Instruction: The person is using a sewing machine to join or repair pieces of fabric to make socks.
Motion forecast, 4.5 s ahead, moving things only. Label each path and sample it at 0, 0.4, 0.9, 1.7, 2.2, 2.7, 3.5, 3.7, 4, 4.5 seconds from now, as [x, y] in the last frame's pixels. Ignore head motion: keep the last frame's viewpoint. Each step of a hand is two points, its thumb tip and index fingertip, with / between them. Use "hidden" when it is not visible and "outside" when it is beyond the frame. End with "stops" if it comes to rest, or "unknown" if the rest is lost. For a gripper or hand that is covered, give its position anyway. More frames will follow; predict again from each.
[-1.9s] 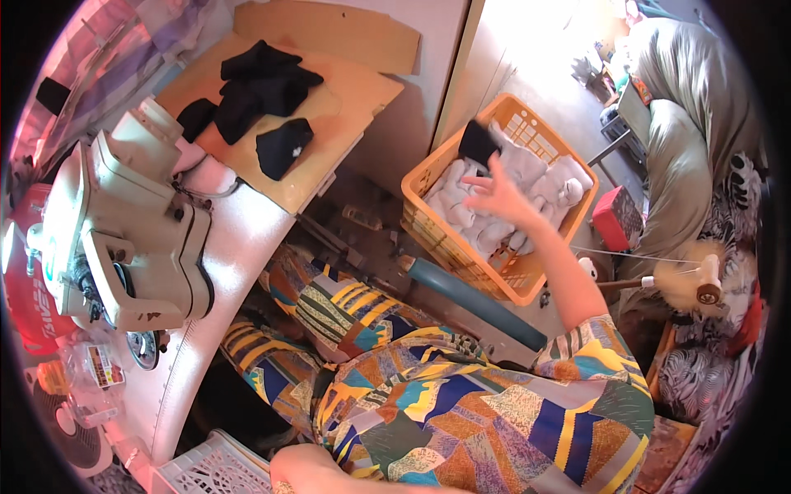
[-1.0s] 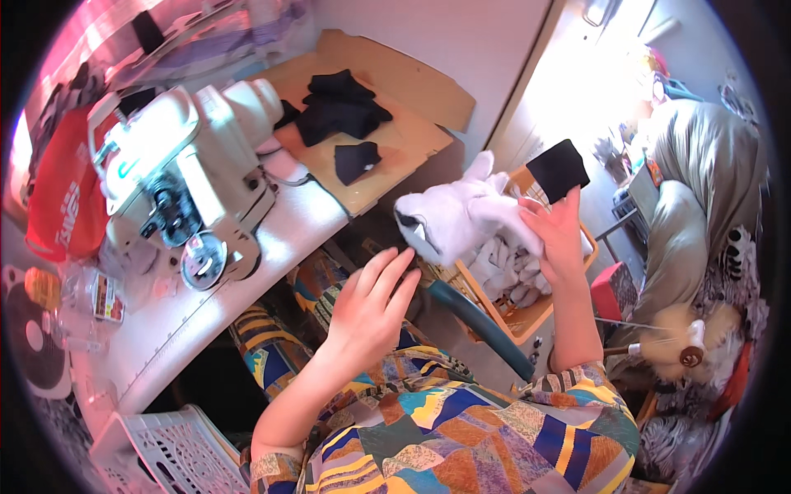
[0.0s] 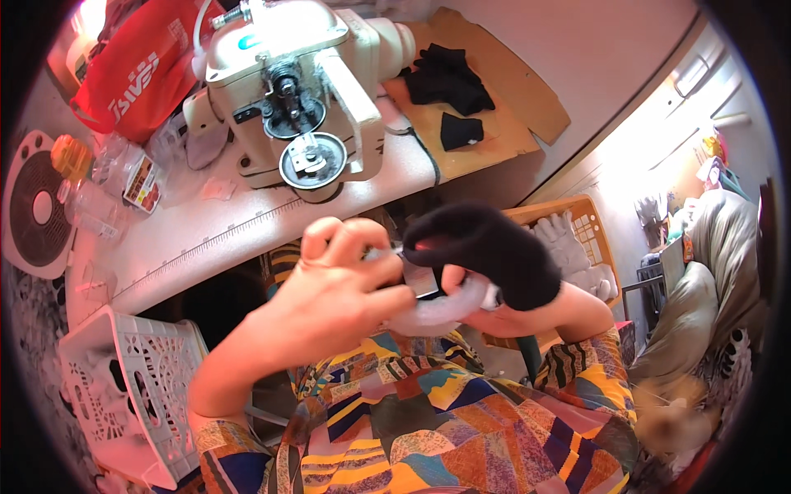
black knit cuff: [484, 249] [429, 282] [409, 319] [349, 254] [344, 253] [320, 216] [284, 159] [260, 160] [270, 162] [271, 165]
white fleece glove: [442, 309] [424, 286] [419, 336] [360, 308] [361, 300] [335, 271] [310, 235] [298, 229] [306, 237] [306, 230]
left hand: [376, 314]/[395, 302] [356, 318]/[380, 315] [369, 358]/[370, 354] [345, 287]/[321, 281] [334, 289]/[327, 270] [297, 215]/[299, 203] [271, 184]/[278, 154] [270, 185]/[274, 159] [277, 188]/[281, 163] [270, 200]/[259, 179]
right hand: [443, 300]/[407, 255] [457, 321]/[437, 296] [444, 303]/[428, 298] [382, 282]/[395, 260] [377, 275]/[388, 254] [364, 209]/[351, 193] [344, 163]/[335, 142] [363, 139]/[360, 122] [322, 269]/[331, 255] [334, 258]/[335, 241]

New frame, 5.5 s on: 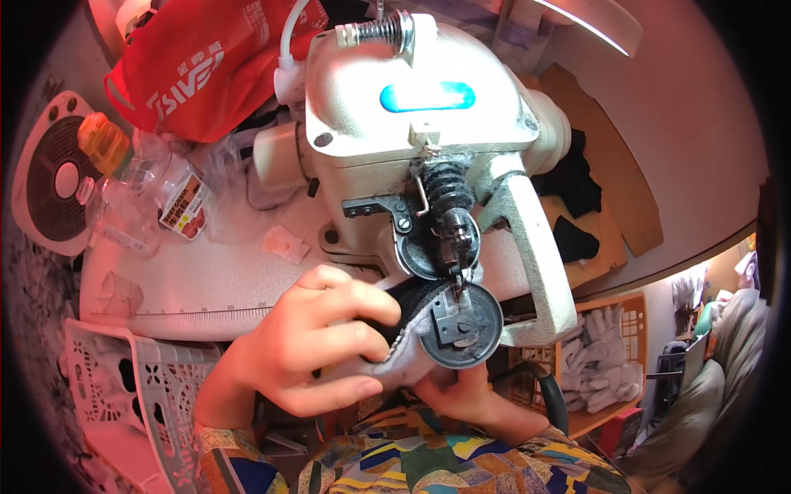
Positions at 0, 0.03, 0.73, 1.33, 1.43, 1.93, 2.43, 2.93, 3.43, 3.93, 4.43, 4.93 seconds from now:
black knit cuff: [408, 303] [406, 303] [387, 287] [390, 284] [395, 282] [415, 300] [393, 292] [392, 294] [396, 287] [400, 283] [394, 289] [401, 282]
white fleece glove: [402, 358] [401, 358] [389, 351] [394, 353] [401, 355] [413, 369] [397, 352] [402, 353] [406, 344] [420, 335] [416, 343] [413, 348]
left hand: [377, 376]/[372, 344] [376, 371]/[368, 340] [367, 333]/[341, 324] [364, 325]/[356, 327] [373, 333]/[367, 324] [393, 363]/[374, 339] [365, 330]/[348, 321] [359, 323]/[359, 312] [393, 354]/[375, 322] [374, 328]/[365, 318] [372, 328]/[369, 314] [383, 313]/[385, 304]
right hand: [415, 377]/[421, 335] [416, 382]/[420, 334] [430, 379]/[419, 341] [419, 375]/[421, 332] [421, 374]/[425, 325] [428, 383]/[441, 323] [409, 391]/[402, 340] [427, 385]/[433, 334] [388, 412]/[439, 314] [408, 383]/[438, 321] [418, 381]/[431, 326] [426, 387]/[429, 327]

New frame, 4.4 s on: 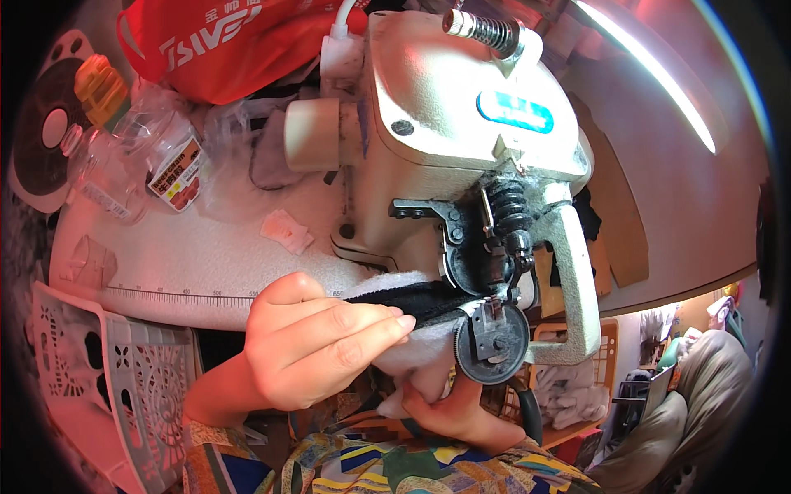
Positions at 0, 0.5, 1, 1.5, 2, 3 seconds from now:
black knit cuff: [420, 300] [430, 294] [415, 293] [411, 299] [415, 318] [431, 299]
white fleece glove: [420, 352] [419, 358] [411, 366] [404, 363] [432, 362] [421, 346]
left hand: [389, 338]/[397, 326] [403, 323]/[418, 317] [404, 336]/[392, 313] [363, 322]/[370, 311] [403, 378]/[415, 361] [403, 339]/[401, 309]
right hand: [407, 388]/[428, 334] [417, 394]/[427, 335] [422, 391]/[412, 355] [421, 386]/[402, 347] [413, 382]/[404, 345] [420, 377]/[402, 346]

